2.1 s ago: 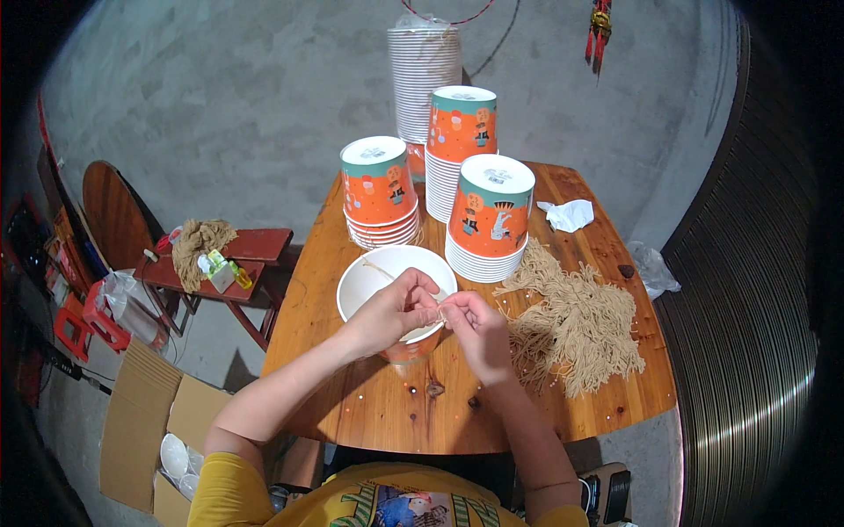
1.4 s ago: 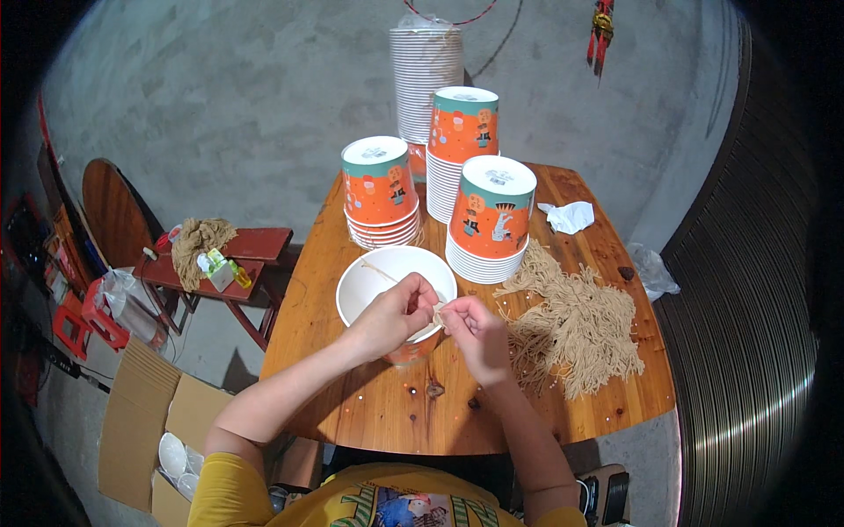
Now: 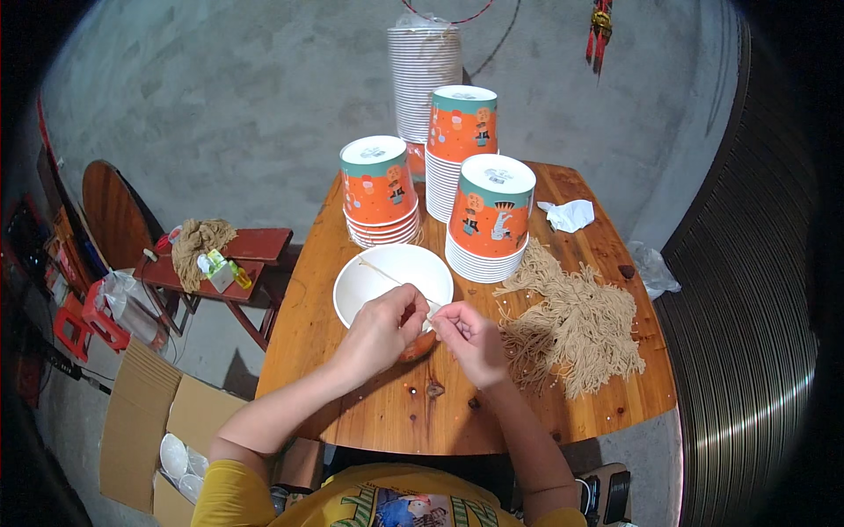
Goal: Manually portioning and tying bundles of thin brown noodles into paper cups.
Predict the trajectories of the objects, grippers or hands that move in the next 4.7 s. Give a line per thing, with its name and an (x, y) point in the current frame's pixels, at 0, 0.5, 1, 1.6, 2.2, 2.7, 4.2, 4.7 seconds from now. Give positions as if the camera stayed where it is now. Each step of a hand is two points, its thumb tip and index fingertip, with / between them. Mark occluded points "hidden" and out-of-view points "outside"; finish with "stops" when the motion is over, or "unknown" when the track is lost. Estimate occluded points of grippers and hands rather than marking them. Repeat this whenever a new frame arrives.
left hand: (420, 315)/(415, 314) (426, 315)/(423, 296) (428, 317)/(428, 298) (424, 318)/(427, 295) (426, 319)/(430, 294) (426, 315)/(430, 278) (436, 324)/(430, 321) (433, 323)/(428, 320)
right hand: (435, 321)/(436, 320) (438, 318)/(436, 319) (438, 319)/(437, 319) (442, 317)/(447, 314) (442, 324)/(445, 314) (446, 332)/(439, 315) (449, 323)/(453, 317) (456, 321)/(456, 317)

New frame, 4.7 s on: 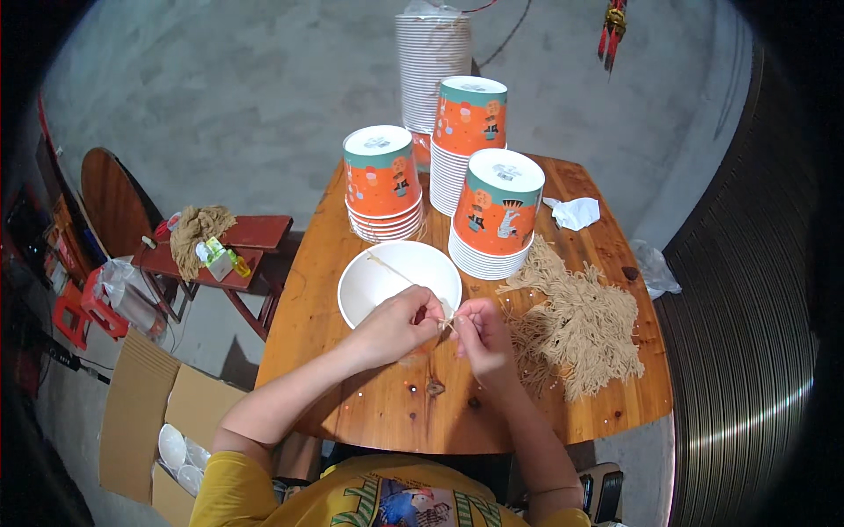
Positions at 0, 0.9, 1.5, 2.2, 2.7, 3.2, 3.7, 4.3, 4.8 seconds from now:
orange and teal paper bucket: (400, 294) (398, 291) (401, 290) (410, 317) (410, 318) (363, 345) (384, 116) (379, 169) (379, 169)
strand of tan twine: (410, 282) (407, 280) (420, 283) (425, 300) (447, 305) (410, 224) (387, 176) (396, 249) (396, 249)
left hand: (436, 323)/(431, 319) (433, 315)/(424, 313) (428, 316)/(423, 309) (421, 361)/(407, 352) (415, 374)/(405, 370) (349, 261)/(363, 247) (299, 264)/(314, 258) (330, 284)/(342, 284) (367, 306)/(379, 307)
right hand: (459, 320)/(459, 316) (440, 326)/(449, 317) (444, 341)/(453, 332) (432, 326)/(422, 314) (454, 298)/(448, 288) (440, 327)/(436, 328) (433, 146)/(434, 159) (426, 239)/(423, 241) (490, 197)/(504, 164)

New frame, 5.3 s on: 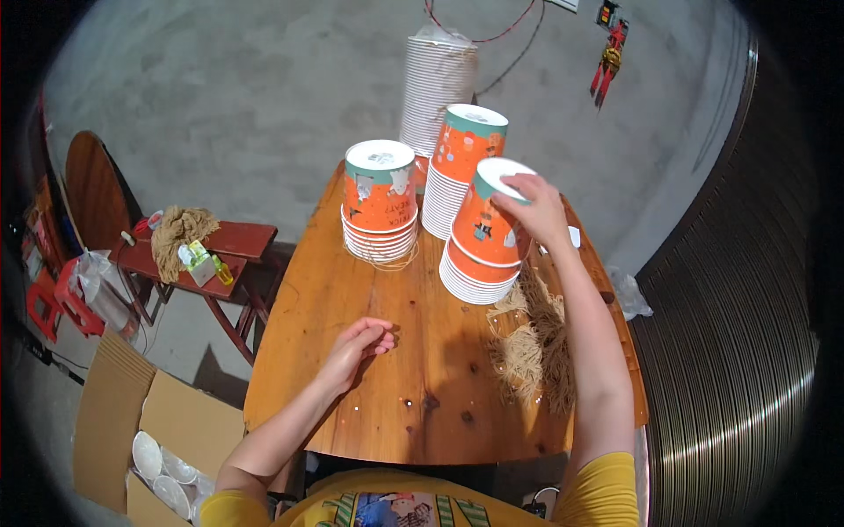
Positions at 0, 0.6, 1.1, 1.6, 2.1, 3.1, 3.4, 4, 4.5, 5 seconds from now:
orange and teal paper bucket: (496, 213) (442, 309) (400, 317) (402, 318) (403, 318) (402, 326) (402, 326) (389, 315) (385, 312) (395, 308)
strand of tan twine: hidden hidden hidden hidden (513, 336) (421, 415) (426, 411) (435, 382) (419, 363) (423, 354)
left hand: (378, 325)/(388, 327) (440, 352)/(436, 323) (422, 371)/(415, 362) (432, 375)/(438, 355) (434, 380)/(442, 364) (416, 422)/(408, 416) (413, 417)/(409, 411) (371, 339)/(389, 328) (369, 337)/(382, 323) (360, 331)/(383, 311)
right hand: (497, 199)/(507, 179) (508, 346)/(498, 327) (526, 353)/(528, 350) (521, 342)/(522, 341) (520, 337)/(520, 334) (425, 422)/(429, 413) (432, 417)/(438, 411) (438, 387)/(441, 389) (423, 366)/(427, 362) (422, 364)/(425, 357)

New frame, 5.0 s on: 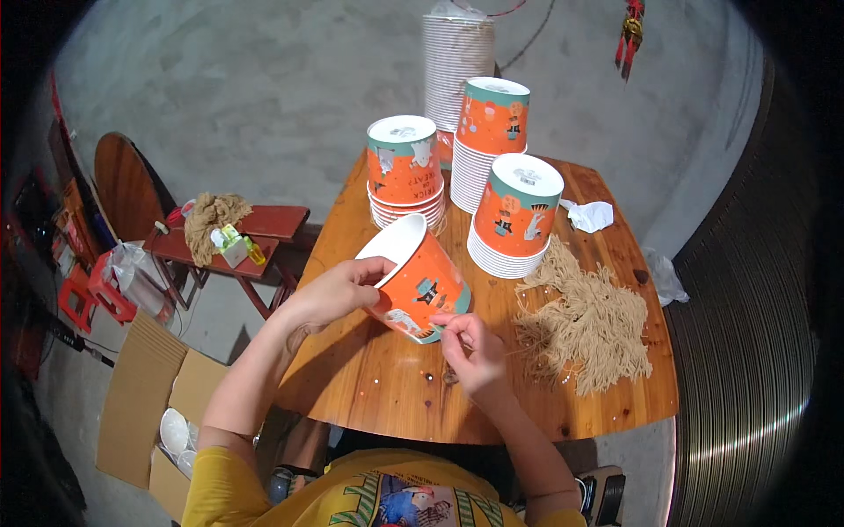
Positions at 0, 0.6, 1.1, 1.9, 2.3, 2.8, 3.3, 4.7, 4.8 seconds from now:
orange and teal paper bucket: (415, 278) (414, 262) (412, 270) (414, 269) (419, 272) (418, 270) (427, 275) (435, 303) (432, 300)
strand of tan twine: (444, 327) (453, 300) (454, 308) (442, 305) (447, 301) (454, 306) (454, 271) (477, 307) (481, 306)
left hand: (379, 301)/(404, 281) (382, 282)/(396, 262) (415, 314)/(443, 287) (423, 308)/(443, 281) (441, 307)/(450, 298) (447, 289)/(440, 292) (451, 273)/(453, 266) (477, 321)/(488, 329) (479, 317)/(487, 329)
right hand: (443, 337)/(447, 330) (459, 307)/(458, 307) (458, 314)/(460, 308) (449, 307)/(455, 306) (453, 309)/(458, 305) (457, 309)/(457, 308) (461, 289)/(463, 287) (490, 268)/(471, 272) (500, 270)/(481, 275)

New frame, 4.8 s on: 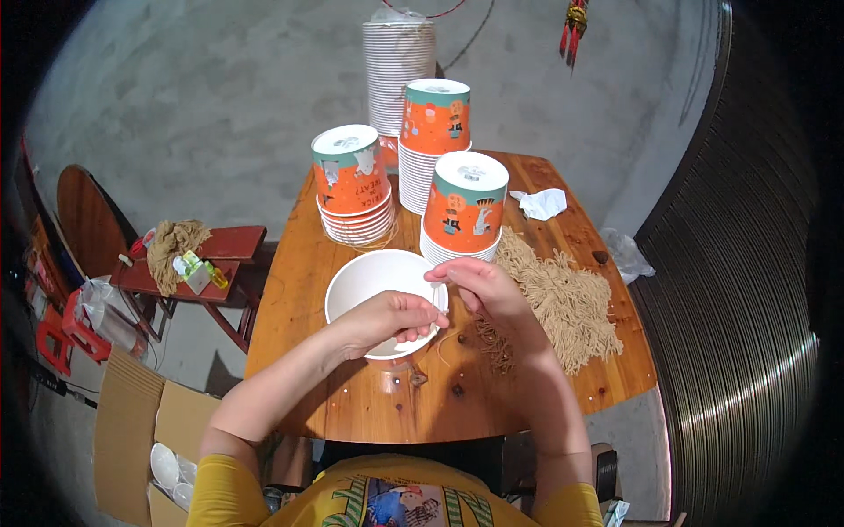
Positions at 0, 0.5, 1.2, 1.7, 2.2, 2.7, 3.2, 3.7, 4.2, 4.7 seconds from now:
strand of tan twine: (435, 306) (446, 299) (438, 309) (431, 308) (433, 312) (437, 311) (438, 313) (435, 309) (435, 311) (440, 322)
left hand: (435, 317)/(445, 327) (437, 310)/(440, 316) (432, 312)/(434, 291) (424, 312)/(423, 301) (423, 317)/(417, 313) (428, 315)/(426, 294) (433, 319)/(433, 289) (432, 318)/(433, 287) (427, 317)/(426, 287) (436, 321)/(435, 296)
right hand: (449, 269)/(432, 276) (441, 322)/(448, 323) (434, 321)/(438, 304) (432, 314)/(439, 311) (434, 318)/(441, 316) (442, 311)/(442, 316) (441, 314)/(446, 313) (445, 317)/(447, 304) (448, 321)/(440, 311) (445, 304)/(444, 312)

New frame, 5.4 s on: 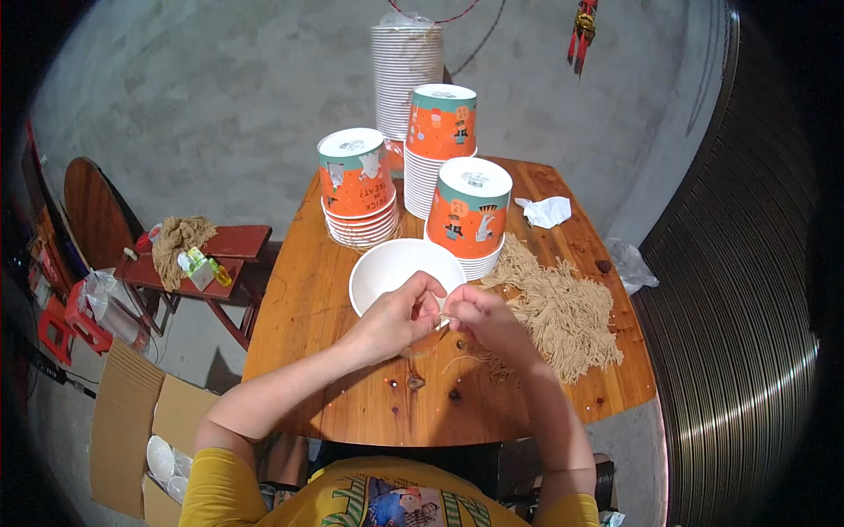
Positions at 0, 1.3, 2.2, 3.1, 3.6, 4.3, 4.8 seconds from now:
orange and teal paper bucket: (407, 290) (407, 290) (413, 282) (425, 298) (432, 300) (382, 295) (378, 294)
strand of tan twine: (443, 320) (439, 316) (438, 308) (428, 306) (434, 305) (449, 280) (418, 278)
left hand: (434, 319)/(437, 301) (427, 312)/(432, 294) (438, 320)/(434, 314) (430, 355)/(423, 340) (415, 358)/(418, 347) (339, 274)/(352, 260) (377, 322)/(380, 311)
right hand: (454, 306)/(449, 318) (441, 318)/(447, 314) (448, 312)/(449, 302) (439, 285)/(441, 285) (445, 282)/(447, 280) (509, 310)/(499, 291) (461, 324)/(448, 330)

